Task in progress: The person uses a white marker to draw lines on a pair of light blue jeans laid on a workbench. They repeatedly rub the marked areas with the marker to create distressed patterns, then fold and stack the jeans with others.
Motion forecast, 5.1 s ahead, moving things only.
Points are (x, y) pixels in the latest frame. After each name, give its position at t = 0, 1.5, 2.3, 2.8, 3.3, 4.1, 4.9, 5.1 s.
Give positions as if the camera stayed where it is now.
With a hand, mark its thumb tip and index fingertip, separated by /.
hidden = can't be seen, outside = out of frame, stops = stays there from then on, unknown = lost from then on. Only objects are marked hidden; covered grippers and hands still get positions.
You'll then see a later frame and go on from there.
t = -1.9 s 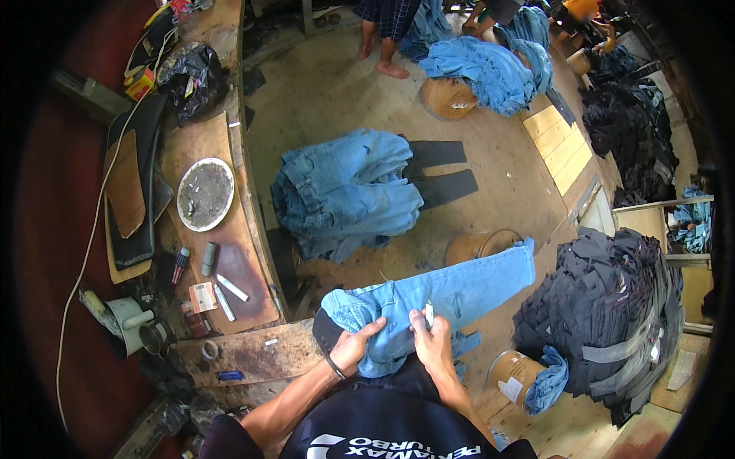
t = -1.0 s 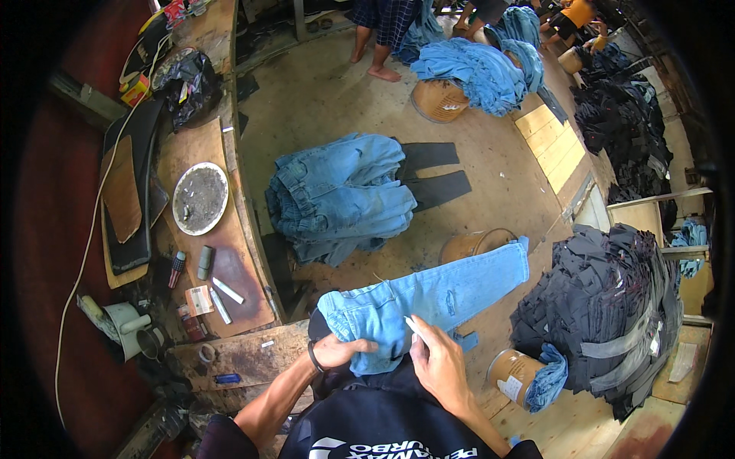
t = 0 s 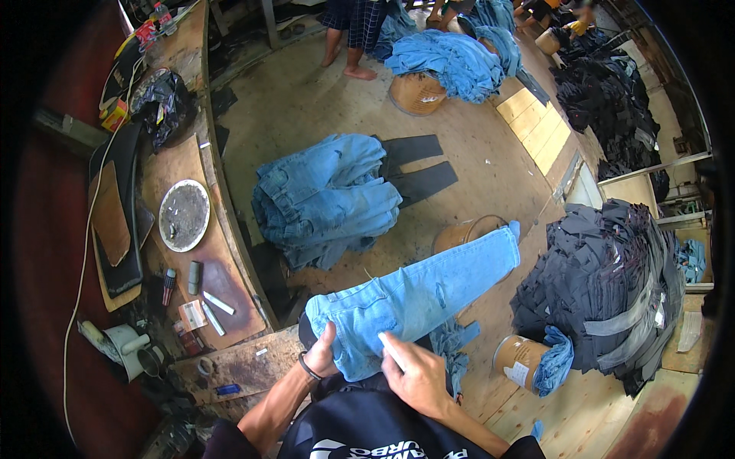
white marker: (392, 351) (393, 338) (419, 323) (407, 323) (509, 247) (509, 222) (431, 305) (414, 321)
light blue jeans: (411, 299) (407, 298) (406, 294) (407, 295) (405, 299) (444, 245) (401, 304) (398, 300)
left hand: (324, 322)/(369, 310) (322, 334)/(363, 315) (319, 333)/(360, 311) (320, 331)/(360, 311) (329, 335)/(339, 326) (401, 266)/(407, 268) (383, 270)/(369, 259) (398, 246)/(376, 262)
right hand: (388, 353)/(386, 335) (387, 342)/(389, 323) (408, 322)/(405, 313) (400, 324)/(396, 313) (495, 244)/(512, 232) (502, 215)/(500, 213) (423, 305)/(423, 297) (412, 325)/(406, 309)

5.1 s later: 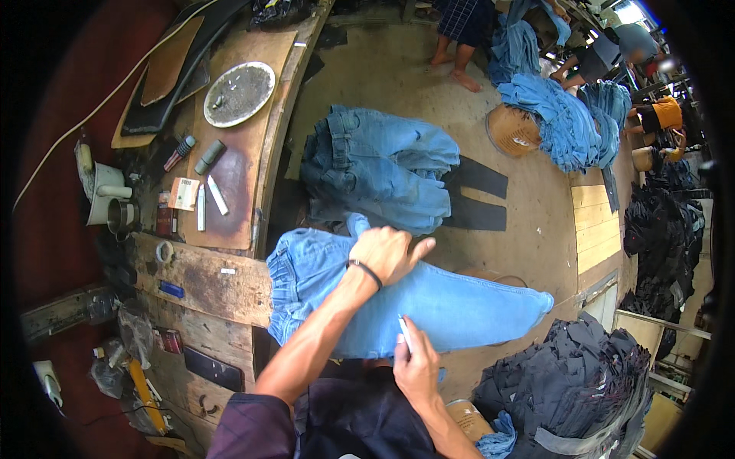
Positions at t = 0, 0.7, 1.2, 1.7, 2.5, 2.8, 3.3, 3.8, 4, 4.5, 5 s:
white marker: (407, 334) (395, 322) (397, 341) (395, 347) (400, 331) (400, 334) (431, 331) (424, 322) (418, 329) (429, 331) (433, 328)
left hand: (435, 247)/(401, 252) (442, 234)/(423, 225) (440, 231)/(421, 222) (438, 229)/(420, 223) (435, 229)/(419, 224) (435, 229)/(420, 225) (434, 245)/(417, 234) (370, 320)/(370, 311) (384, 332)/(384, 315) (392, 338)/(391, 339) (388, 348)/(388, 346)
right hand: (402, 337)/(406, 317) (391, 316)/(394, 298) (391, 336)/(397, 319) (392, 338)/(397, 322) (395, 332)/(399, 316) (396, 330)/(400, 314) (423, 326)/(424, 318) (410, 316)/(413, 309) (402, 324)/(404, 319) (413, 322)/(416, 336) (416, 321)/(421, 339)

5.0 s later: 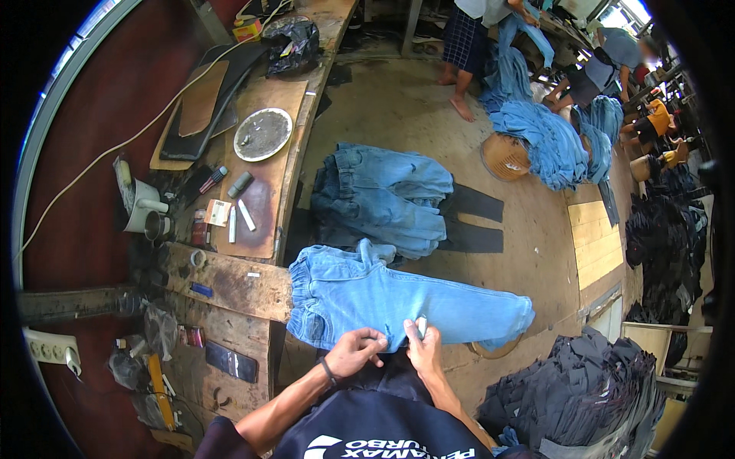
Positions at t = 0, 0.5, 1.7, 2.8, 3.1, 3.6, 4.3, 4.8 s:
white marker: (421, 327) (417, 343) (549, 312) (458, 336) (480, 347) (534, 372) (548, 324) (369, 273)
light blue jeans: (400, 304) (401, 305) (412, 304) (389, 198) stops
light blue jeans: (494, 343) (494, 343) (494, 343) (494, 343) (498, 336) (495, 350) (483, 304) (413, 317)
left hand: (382, 342)/(384, 343) (370, 346)/(387, 330) (369, 299)/(360, 296) (369, 289)/(349, 267) (371, 303)/(348, 280) (531, 331)/(516, 319) (503, 316)/(487, 306) (329, 321)/(322, 323)
right hand: (406, 321)/(412, 336) (408, 338)/(415, 343) (540, 301)/(540, 311) (460, 326)/(460, 331) (486, 329)/(497, 329) (529, 363)/(526, 369) (537, 318)/(540, 311) (374, 274)/(378, 271)

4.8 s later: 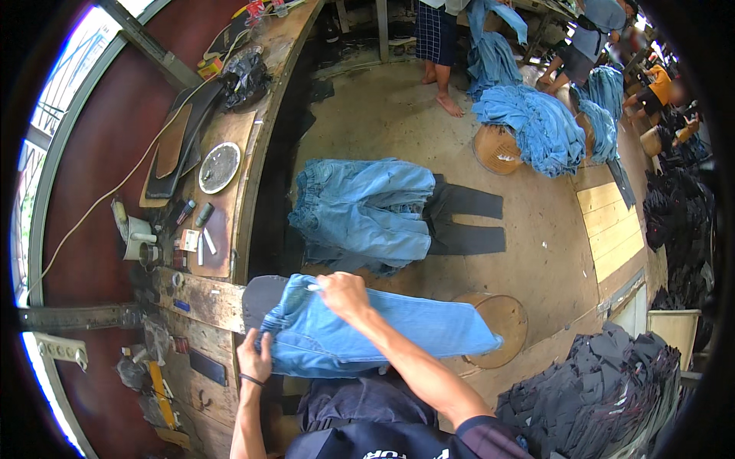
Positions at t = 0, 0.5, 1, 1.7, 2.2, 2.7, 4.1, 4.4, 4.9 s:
white marker: (316, 287) (439, 315) (405, 350) (378, 288) (378, 325) (329, 325) (334, 319) stops
light blue jeans: (373, 329) (362, 323) (353, 324) (351, 320) (354, 325) (349, 320) stops
left hand: (279, 333)/(275, 334) (321, 326)/(330, 323) (292, 291)/(295, 285) (335, 340)/(327, 306) (349, 311)/(351, 280) (339, 297)/(337, 293) stops
right hand: (321, 288)/(327, 285) (427, 302)/(429, 308) (396, 336)/(398, 340) (348, 297)/(380, 283) (371, 320)/(381, 312) (329, 319)/(332, 305) (333, 319)/(337, 302) stops

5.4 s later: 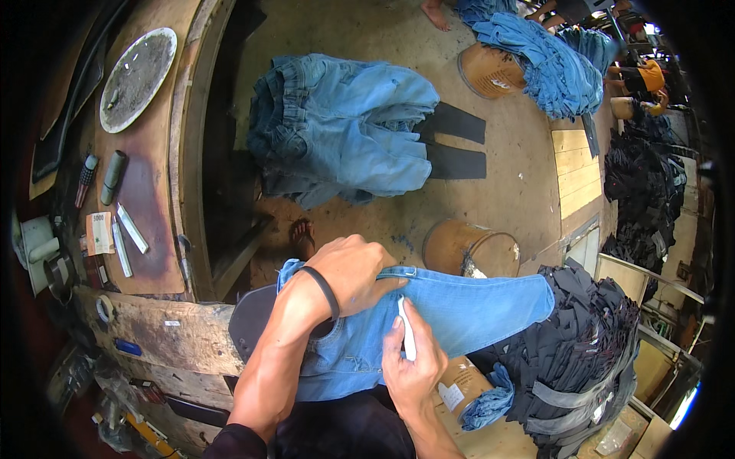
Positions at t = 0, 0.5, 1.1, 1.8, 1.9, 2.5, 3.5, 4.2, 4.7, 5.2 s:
white marker: (407, 328) (405, 331) (409, 345) (403, 351) (403, 349) (404, 344) (412, 338) (403, 345) (485, 354) (471, 330)
right hand: (397, 325)/(407, 303) (398, 325)/(407, 304) (396, 339)/(408, 320) (395, 339)/(404, 319) (395, 340)/(405, 321) (397, 335)/(407, 314) (400, 338)/(411, 316) (395, 341)/(404, 321) (475, 347)/(488, 334) (463, 318)/(477, 301)

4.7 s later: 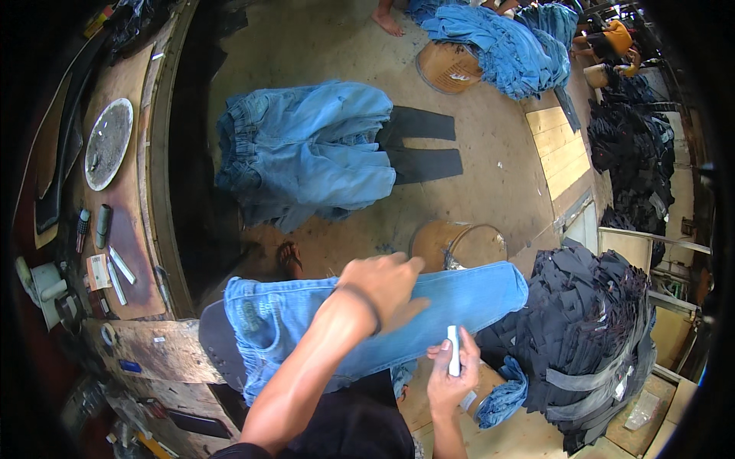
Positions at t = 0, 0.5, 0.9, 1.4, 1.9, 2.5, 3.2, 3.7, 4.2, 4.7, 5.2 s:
white marker: (454, 350) (428, 327) (425, 322) (433, 332) (432, 348) (432, 338) (427, 332) (427, 342) (428, 340) (473, 305) (469, 308)
light blue jeans: (377, 324) (385, 318) (384, 318) (382, 318) (382, 317) (381, 318) (379, 319) (379, 319) (378, 320) (381, 316) (421, 301)
left hand: (421, 295)/(409, 269) (429, 277)/(409, 271) (426, 271)/(410, 263) (426, 267)/(410, 263) (428, 267)/(411, 263) (427, 268)/(414, 262) (427, 266)/(416, 260) (429, 267)/(418, 260) (428, 267)/(415, 262) (295, 341)/(269, 342) (395, 329)/(388, 312)
right hand: (441, 344)/(454, 329) (420, 316)/(427, 297) (417, 321)/(422, 300) (423, 329)/(430, 311) (424, 333)/(432, 315) (425, 327)/(431, 309) (419, 329)/(425, 311) (419, 331)/(425, 312) (421, 333)/(431, 313) (471, 302)/(470, 296) (462, 303)/(464, 301)

